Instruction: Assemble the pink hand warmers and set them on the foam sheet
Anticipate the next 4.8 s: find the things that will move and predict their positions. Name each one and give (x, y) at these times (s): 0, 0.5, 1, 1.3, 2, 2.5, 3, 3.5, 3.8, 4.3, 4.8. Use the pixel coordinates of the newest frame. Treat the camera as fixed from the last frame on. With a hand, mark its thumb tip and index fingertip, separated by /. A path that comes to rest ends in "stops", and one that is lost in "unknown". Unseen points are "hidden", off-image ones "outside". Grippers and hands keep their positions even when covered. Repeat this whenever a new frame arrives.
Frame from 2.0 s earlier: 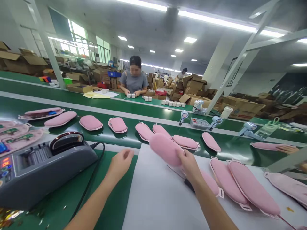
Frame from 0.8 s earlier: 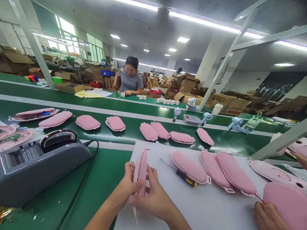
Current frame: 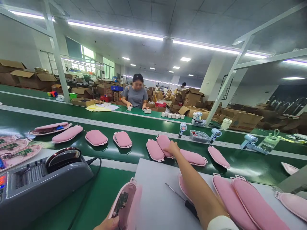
pink oval hand warmer: (125, 206) outside outside outside outside outside outside outside outside outside outside
pink oval hand warmer: (165, 145) (203, 184) (206, 185) stops
left hand: (121, 199)/(129, 195) (132, 216)/(143, 210) outside/(131, 212) outside/(133, 213) outside/(135, 206) outside/(135, 206) outside/(143, 207) outside/(143, 206) outside/(142, 203) outside/(142, 205) outside/(139, 202)
right hand: (165, 145)/(168, 143) (207, 178)/(206, 176) outside/(159, 219) outside (149, 227)/(152, 226) outside outside (150, 199)/(149, 189) (148, 206)/(151, 206) (140, 217)/(146, 226) (152, 219)/(155, 212)

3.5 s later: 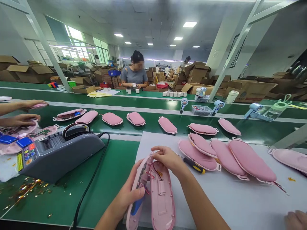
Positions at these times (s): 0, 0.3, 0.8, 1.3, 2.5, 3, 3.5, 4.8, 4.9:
pink oval hand warmer: (152, 195) (150, 193) (148, 194) (148, 193) (148, 194) (149, 196) (150, 196) (143, 177) (142, 177)
left hand: (142, 186)/(146, 159) (141, 181)/(145, 157) (144, 186)/(145, 158) (140, 180)/(142, 157) (142, 182)/(144, 158) (144, 186)/(145, 159) (146, 190)/(146, 160) (142, 170)/(142, 157) (141, 169)/(139, 158)
right hand: (151, 155)/(151, 150) (150, 158)/(152, 159) (143, 163)/(149, 170) (152, 165)/(156, 162) (151, 172)/(154, 178) (151, 175)/(149, 179) (152, 174)/(151, 181) (152, 170)/(156, 159) (151, 173)/(155, 159)

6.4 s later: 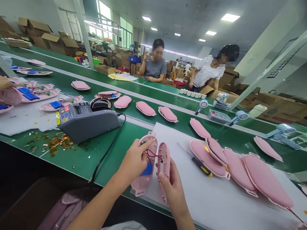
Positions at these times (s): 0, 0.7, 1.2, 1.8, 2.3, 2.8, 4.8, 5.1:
pink oval hand warmer: (153, 166) (151, 170) (152, 167) (147, 169) (176, 193) (161, 164) (165, 180) (155, 166)
left hand: (143, 152)/(154, 140) (149, 153)/(154, 155) (148, 155)/(152, 141) (156, 166)/(150, 140) (171, 183)/(169, 157) (168, 187)/(167, 145) (172, 155)/(173, 162) (165, 153)/(166, 162)
right hand: (162, 169)/(163, 152) (161, 166)/(160, 151) (158, 164)/(156, 152) (152, 164)/(150, 152) (160, 154)/(156, 175) (188, 139)/(173, 145) (176, 176)/(160, 184) (170, 164)/(171, 155)

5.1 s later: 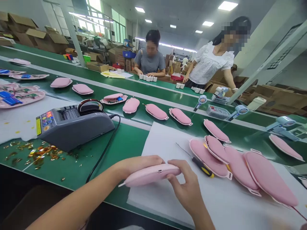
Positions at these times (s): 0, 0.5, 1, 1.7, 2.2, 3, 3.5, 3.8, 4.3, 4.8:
pink oval hand warmer: (152, 174) (156, 162) (155, 161) (156, 162) (202, 137) (180, 116) stops
pink oval hand warmer: (157, 112) (157, 112) (157, 112) (157, 112) (163, 112) (143, 149) (159, 181) (156, 182) (159, 180) (162, 180)
left hand: (162, 160)/(164, 169) (149, 166)/(152, 160) (148, 165)/(151, 158) (139, 165)/(144, 159) (160, 105)/(158, 108) (146, 141)/(142, 133) (156, 167)/(157, 147) (157, 161)/(162, 150) (160, 160)/(161, 146) (161, 164)/(163, 148)
right hand: (168, 173)/(169, 162) (161, 168)/(163, 162) (162, 167)/(162, 161) (169, 174)/(166, 163) (215, 141)/(210, 143) (141, 158)/(149, 133) (175, 175)/(177, 161) (171, 189)/(166, 174) (174, 166)/(173, 169) (169, 164)/(168, 164)

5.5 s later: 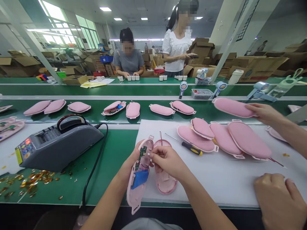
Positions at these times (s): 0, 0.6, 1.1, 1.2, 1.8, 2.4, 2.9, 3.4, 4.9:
pink oval hand warmer: (151, 171) (152, 173) (150, 174) (150, 173) (149, 167) (149, 170) (152, 170) (151, 164) (139, 170)
left hand: (138, 148)/(150, 142) (144, 152)/(150, 142) (144, 149)/(152, 145) (143, 147)/(151, 142) (140, 143)/(149, 139) (142, 150)/(151, 140) (146, 141)/(152, 140) (138, 145)/(145, 138) (132, 160)/(129, 142)
right hand: (149, 157)/(151, 160) (153, 159)/(154, 164) (148, 158)/(150, 162) (152, 153)/(149, 156) (153, 147)/(153, 150) (154, 157)/(154, 164) (161, 149)/(157, 151) (161, 153)/(163, 143) (146, 164)/(149, 142)

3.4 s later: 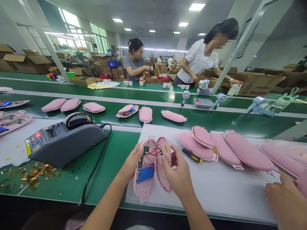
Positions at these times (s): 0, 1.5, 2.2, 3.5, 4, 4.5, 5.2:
pink oval hand warmer: (153, 167) (143, 171) (142, 173) (141, 178) (142, 180) (142, 184) (139, 185)
left hand: (142, 147)/(148, 142) (134, 162)/(133, 144) (135, 158)/(139, 142) (134, 164)/(138, 144) (129, 161)/(139, 147) (130, 156)/(142, 150) (129, 157)/(143, 148)
right hand: (163, 157)/(165, 148) (150, 166)/(152, 146) (147, 172)/(149, 151) (146, 173)/(146, 155) (148, 172)/(146, 158) (150, 173)/(145, 158) (143, 176)/(141, 161)

